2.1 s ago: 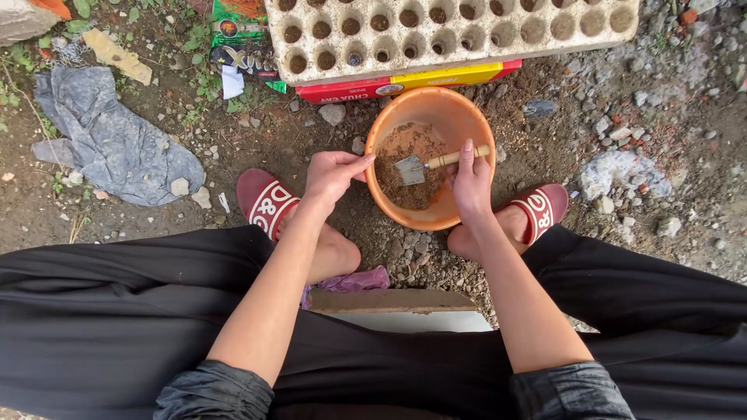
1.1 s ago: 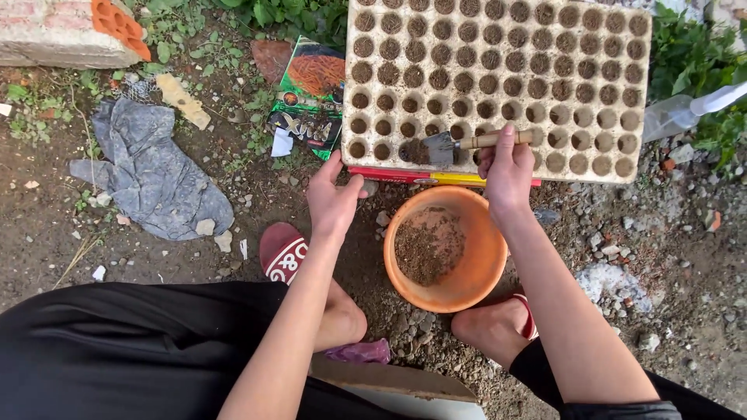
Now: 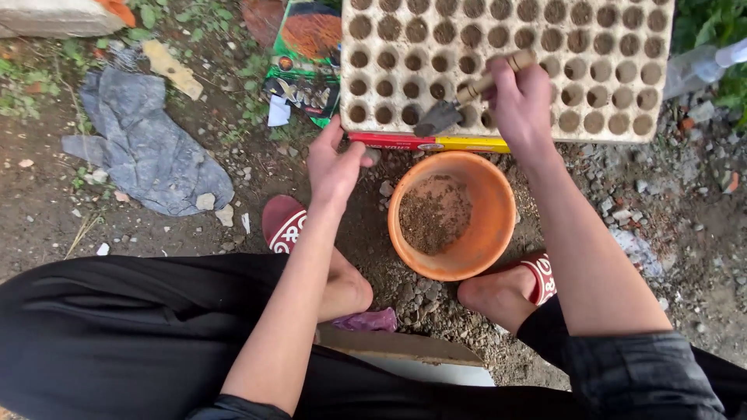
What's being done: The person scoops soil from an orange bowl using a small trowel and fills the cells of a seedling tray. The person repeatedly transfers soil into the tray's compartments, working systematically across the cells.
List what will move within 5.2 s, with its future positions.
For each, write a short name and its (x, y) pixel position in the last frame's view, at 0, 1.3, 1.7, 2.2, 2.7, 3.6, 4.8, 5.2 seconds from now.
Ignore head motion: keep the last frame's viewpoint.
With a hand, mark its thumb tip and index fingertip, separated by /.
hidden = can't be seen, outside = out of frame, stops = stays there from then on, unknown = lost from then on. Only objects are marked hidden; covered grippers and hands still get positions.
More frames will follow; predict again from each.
small trowel with wooden handle: (469, 93) (580, 54) (523, 62) (453, 85) (437, 101) (440, 103) (439, 98) (433, 102)
left hand: (364, 146)/(337, 114) (364, 143)/(339, 116) (374, 134)/(342, 117) (356, 124)/(346, 117) stops
right hand: (495, 65)/(482, 84) (642, 1)/(567, 26) (490, 88)/(505, 64) (434, 96)/(445, 98) (419, 113)/(423, 104) (419, 115)/(433, 117) (421, 115)/(423, 98) (420, 120)/(422, 107)

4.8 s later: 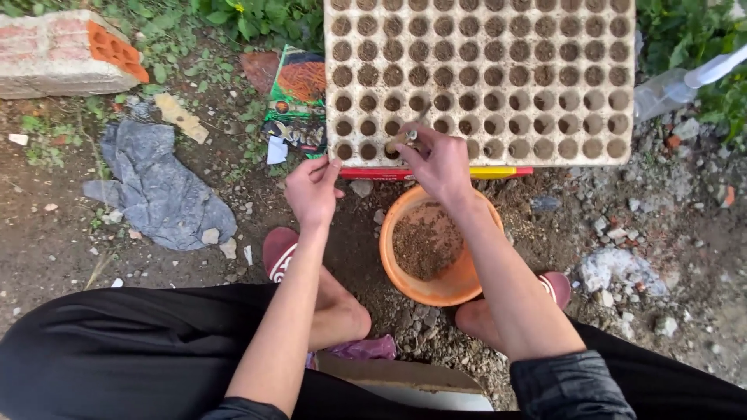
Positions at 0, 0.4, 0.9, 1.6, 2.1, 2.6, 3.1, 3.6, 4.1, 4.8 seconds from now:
small trowel with wooden handle: (412, 135) (407, 139) (461, 114) (403, 201) (393, 194) (402, 177) (469, 281) (507, 162) (408, 139) (412, 147)
left hand: (339, 161)/(329, 156) (340, 161)/(332, 156) (341, 160)/(332, 155) (341, 158)/(331, 155) (340, 159)/(332, 154) (338, 157)/(330, 152) (346, 159)/(335, 159) (362, 167)/(330, 160) (344, 188)/(326, 154) (356, 190)/(339, 156)
right hand: (397, 150)/(397, 136) (396, 155)/(398, 143) (440, 131)/(443, 146) (408, 208)/(391, 198) (396, 199)/(381, 200) (408, 179)/(395, 184) (465, 288)/(456, 291) (481, 176)/(492, 181) (388, 147)/(400, 155) (401, 156)/(415, 167)

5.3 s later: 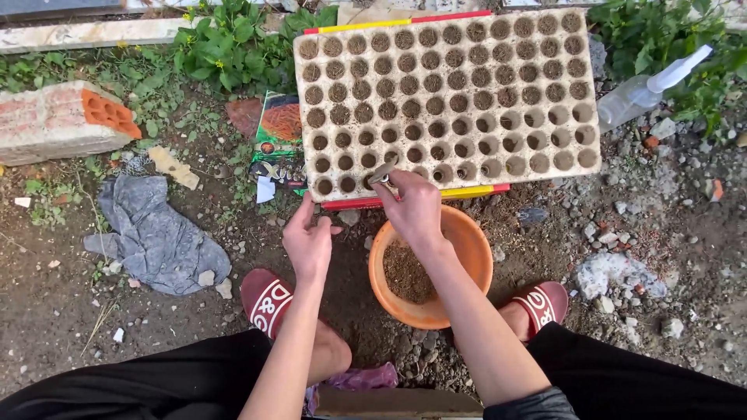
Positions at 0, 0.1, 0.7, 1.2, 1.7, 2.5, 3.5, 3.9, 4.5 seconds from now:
small trowel with wooden handle: (381, 175) (382, 178) (381, 175) (387, 178) (458, 242) (471, 263) (460, 275) (443, 281) (443, 281)
left hand: (324, 224)/(309, 192) (325, 223)/(309, 191) (328, 228)/(308, 192) (326, 228)/(308, 191) (323, 229)/(309, 193) (378, 279)/(370, 270) (375, 282)/(370, 272) (380, 285)/(378, 275) (388, 282)/(384, 273)
right hand: (374, 185)/(383, 187) (376, 187)/(384, 181) (377, 185)/(385, 177) (378, 184)/(379, 170) (435, 260)/(447, 256) (474, 291)/(463, 256) (469, 275)/(470, 273) (458, 277)/(454, 275) (472, 271)/(458, 284)

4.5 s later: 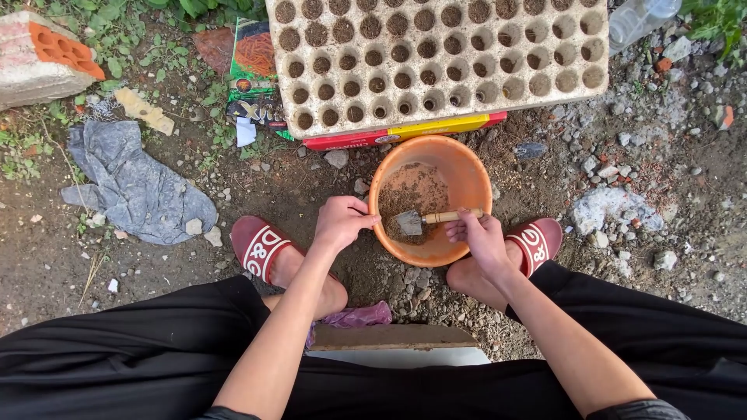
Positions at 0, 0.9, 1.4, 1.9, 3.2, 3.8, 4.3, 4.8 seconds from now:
small trowel with wooden handle: (434, 218) (457, 152) (428, 94) (412, 78) (423, 64) (420, 51) (405, 75) (389, 93)
left hand: (377, 221)/(373, 213) (323, 166)/(287, 145) (324, 149)/(287, 138) (322, 150)/(287, 138) (321, 149)/(286, 139) (322, 145)/(285, 134) (313, 145)/(284, 135) (310, 143)/(282, 122)
right hand: (463, 207)/(449, 221) (496, 151)/(482, 156) (464, 76)/(455, 89) (423, 68)/(426, 69) (454, 18)/(446, 38) (411, 78)/(413, 74) (387, 94)/(404, 92) (372, 106)/(397, 115)

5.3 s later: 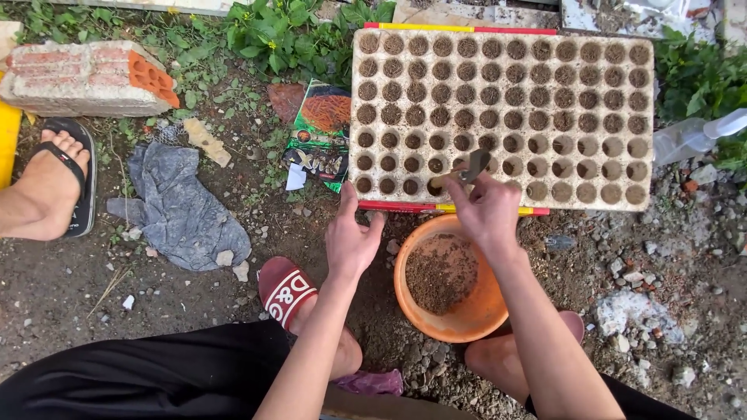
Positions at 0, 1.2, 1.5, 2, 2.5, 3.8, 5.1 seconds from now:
small trowel with wooden handle: (463, 174) (459, 182) (455, 180) (454, 181) (451, 180) (448, 178) (456, 182)
left hand: (383, 217)/(350, 181) (384, 225)/(354, 183) (377, 225)/(352, 182) (377, 222)/(351, 184) (375, 224)/(351, 185) (373, 222)/(351, 185) (369, 228)/(347, 186)
right hand: (439, 183)/(459, 199) (445, 191)/(454, 202) (438, 192)/(456, 205) (435, 194)/(451, 201) (435, 188)/(448, 194) (434, 192)/(447, 188) (435, 191)/(451, 195)

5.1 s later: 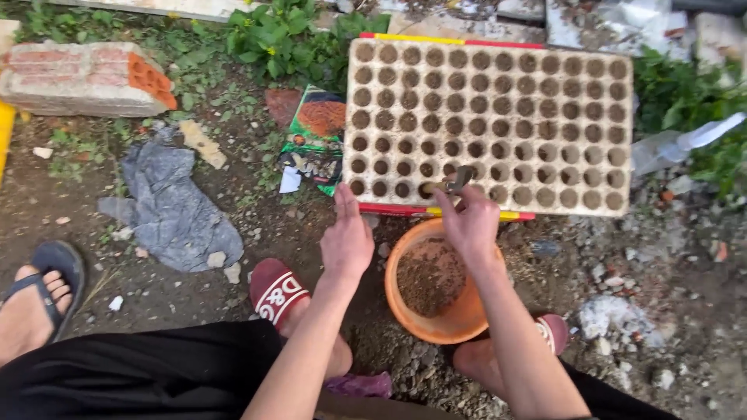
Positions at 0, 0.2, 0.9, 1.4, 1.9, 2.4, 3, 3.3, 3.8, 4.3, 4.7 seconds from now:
small trowel with wooden handle: (451, 184) (448, 191) (444, 194) (445, 196) (453, 188) (444, 189) (442, 182) (453, 177) (435, 189) (453, 189) (445, 188)
right hand: (430, 193)/(446, 197) (431, 196)/(444, 211) (428, 199)/(441, 199) (429, 202)/(440, 205) (437, 196)/(444, 197) (429, 195)/(440, 204) (431, 190)/(439, 189) (439, 188)/(443, 183) (426, 197)/(431, 186) (438, 197)/(443, 198) (435, 200)/(440, 191)

